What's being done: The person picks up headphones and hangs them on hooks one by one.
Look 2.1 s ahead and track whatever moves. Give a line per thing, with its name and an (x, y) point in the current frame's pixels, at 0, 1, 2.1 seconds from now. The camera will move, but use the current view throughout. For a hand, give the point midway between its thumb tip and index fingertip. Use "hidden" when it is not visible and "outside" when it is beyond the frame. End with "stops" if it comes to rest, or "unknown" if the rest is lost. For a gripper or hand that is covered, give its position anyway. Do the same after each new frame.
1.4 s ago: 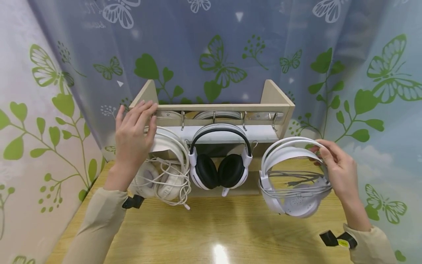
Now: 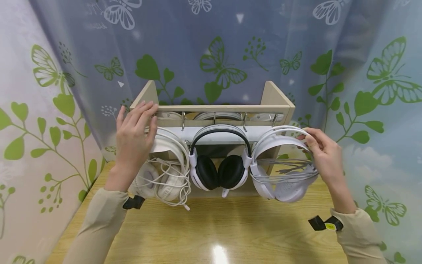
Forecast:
right hand: (299, 133) (299, 135) (302, 142)

